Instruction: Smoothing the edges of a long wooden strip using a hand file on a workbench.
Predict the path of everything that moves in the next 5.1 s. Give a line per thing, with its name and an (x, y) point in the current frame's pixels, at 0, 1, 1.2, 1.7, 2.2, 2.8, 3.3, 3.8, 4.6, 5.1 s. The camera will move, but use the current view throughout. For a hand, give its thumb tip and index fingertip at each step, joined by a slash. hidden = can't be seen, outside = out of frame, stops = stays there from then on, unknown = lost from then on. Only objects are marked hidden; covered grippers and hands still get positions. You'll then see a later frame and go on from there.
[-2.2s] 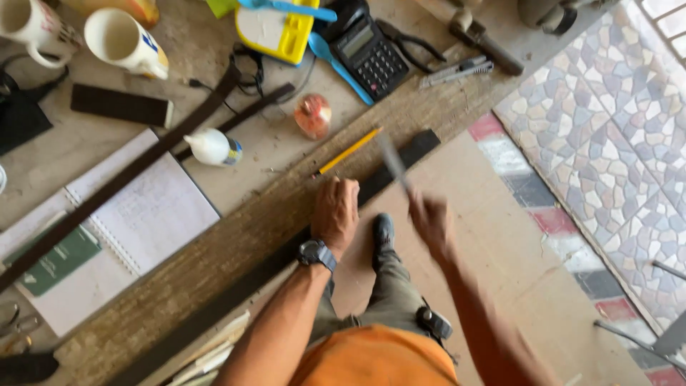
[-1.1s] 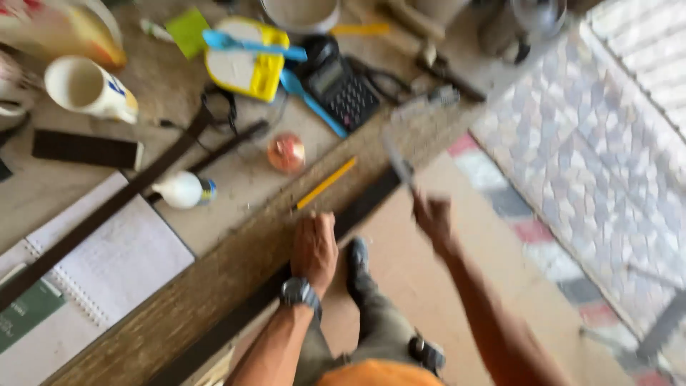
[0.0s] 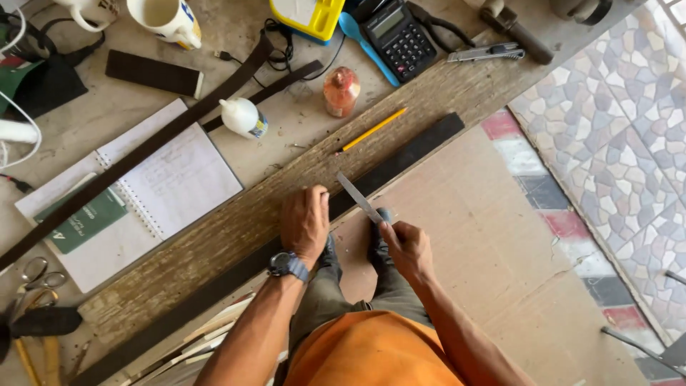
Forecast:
flat metal hand file: (360, 199) (343, 185) (337, 174) (345, 176) (355, 165) (357, 187) (373, 142) (378, 165) (412, 137) (462, 84)
long black strip: (263, 257) (256, 258) (255, 257) (253, 254) (255, 257) (258, 255) (256, 257) (263, 255) (275, 246) (284, 239)
left hand: (330, 194)/(326, 191) (314, 191)/(316, 186) (314, 190)/(316, 186) (312, 190)/(315, 186) (312, 190)/(315, 186) (313, 190)/(315, 187) (315, 192)/(317, 189) (318, 193)/(319, 191) (322, 194)/(323, 192) (323, 196)/(324, 192)
right hand: (388, 222)/(390, 239) (359, 214)/(370, 239) (363, 194)/(382, 221) (362, 207)/(378, 217) (381, 183)/(393, 199) (376, 208)/(382, 230) (387, 178)/(393, 202) (392, 186)/(399, 214) (423, 159)/(427, 187) (467, 119)/(463, 151)

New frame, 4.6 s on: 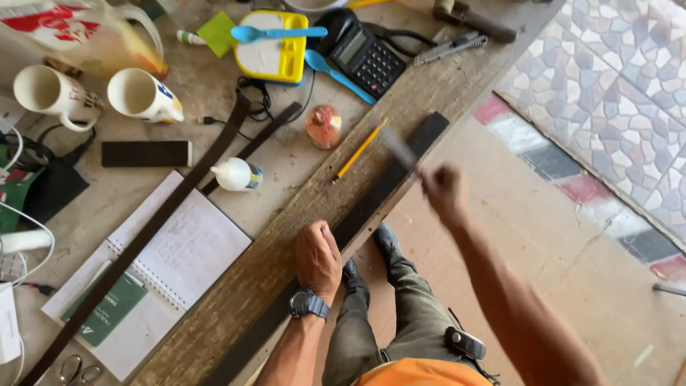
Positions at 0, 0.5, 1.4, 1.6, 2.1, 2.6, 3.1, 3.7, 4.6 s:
flat metal hand file: (400, 150) (435, 88) (422, 109) (399, 158) (397, 153) (298, 265) (306, 222) (329, 224) (359, 182)
long black strip: (292, 294) (298, 284) (306, 280) (307, 281) (284, 312) (266, 316) (265, 321) (265, 317) (271, 311)
left hand: (326, 230)/(326, 227) (327, 231)/(327, 227) (329, 225)/(327, 222) (329, 224)/(328, 221) (320, 230)/(320, 224) (253, 313)/(252, 308) (251, 313)/(253, 311) (255, 316)/(256, 317) (259, 311)/(258, 314)
right hand: (416, 169)/(429, 195) (449, 120)/(454, 151) (440, 137)/(455, 160) (429, 171)/(445, 190) (413, 170)/(423, 193) (320, 289)/(338, 302) (327, 251)/(341, 280) (345, 248)/(360, 273) (379, 213)/(395, 234)

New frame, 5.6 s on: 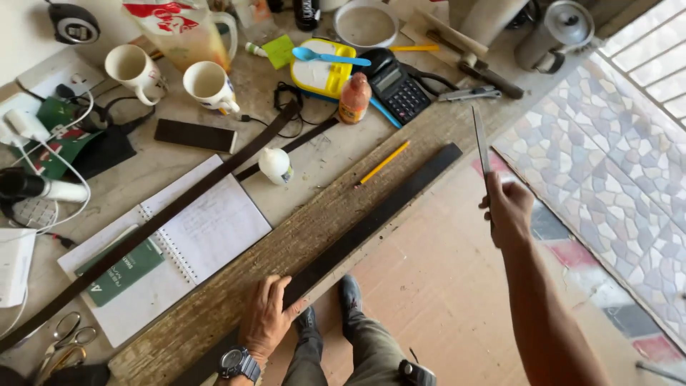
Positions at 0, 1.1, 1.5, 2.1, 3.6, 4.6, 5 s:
flat metal hand file: (481, 142) (459, 218) (338, 258) (365, 197) (425, 161) (427, 153) (305, 275)
long black strip: (302, 282) (363, 239) (360, 236) (370, 217) (369, 231) (362, 237) (345, 244)
left hand: (305, 301)/(289, 279) (375, 248)/(358, 224) (320, 264)/(309, 265) (314, 262)/(305, 266) (322, 263)/(314, 265) (318, 264)/(315, 265) (275, 303)/(269, 302)
right hand: (491, 170)/(487, 197) (468, 248)/(469, 265) (360, 278)/(371, 295) (377, 229)/(384, 254) (432, 187)/(436, 205) (433, 183)/(441, 198) (324, 305)/(336, 322)

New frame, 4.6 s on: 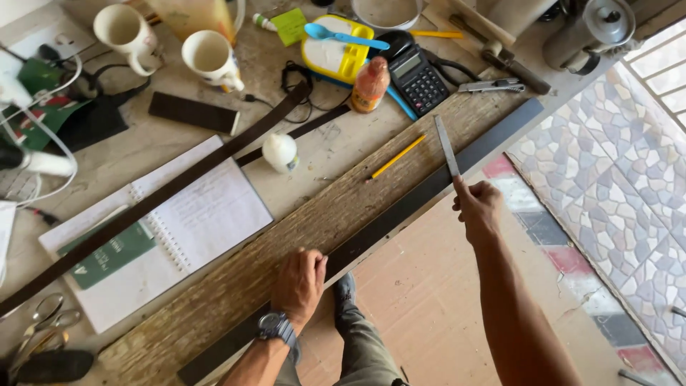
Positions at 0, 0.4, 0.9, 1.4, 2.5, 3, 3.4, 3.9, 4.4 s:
flat metal hand file: (447, 148) (309, 268) (282, 292) (319, 236) (346, 205) (353, 229) (367, 216) (416, 164) (294, 266)
long black strip: (372, 233) (355, 240) (344, 249) (347, 253) (362, 234) (365, 233) (364, 229) (363, 227) (346, 246)
left hand: (323, 258)/(320, 259) (276, 297)/(269, 296) (257, 311)/(248, 318) (258, 308)/(249, 315) (262, 302)/(252, 309) (266, 301)/(256, 308) (267, 300)/(258, 304) (267, 298)/(258, 304) (248, 327)/(247, 316)
right hand: (450, 180)/(457, 197) (327, 302)/(338, 320) (304, 315)/(312, 339) (328, 266)/(329, 296) (357, 238)/(358, 274) (373, 247)/(381, 274) (385, 234)/(392, 264) (425, 189)/(427, 215) (311, 299)/(320, 311)

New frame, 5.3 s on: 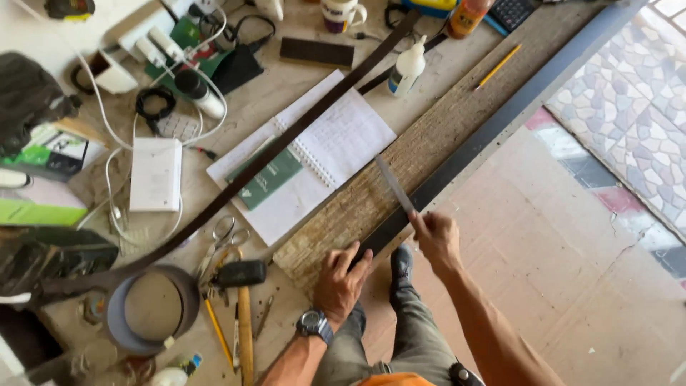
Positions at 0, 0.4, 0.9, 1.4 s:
flat metal hand file: (394, 184) (404, 186) (402, 212) (444, 159)
long black strip: (478, 144) (481, 133) stops
right hand: (411, 219)/(418, 247) (423, 221)/(426, 247) (432, 228)/(435, 248) (463, 180)/(462, 201)

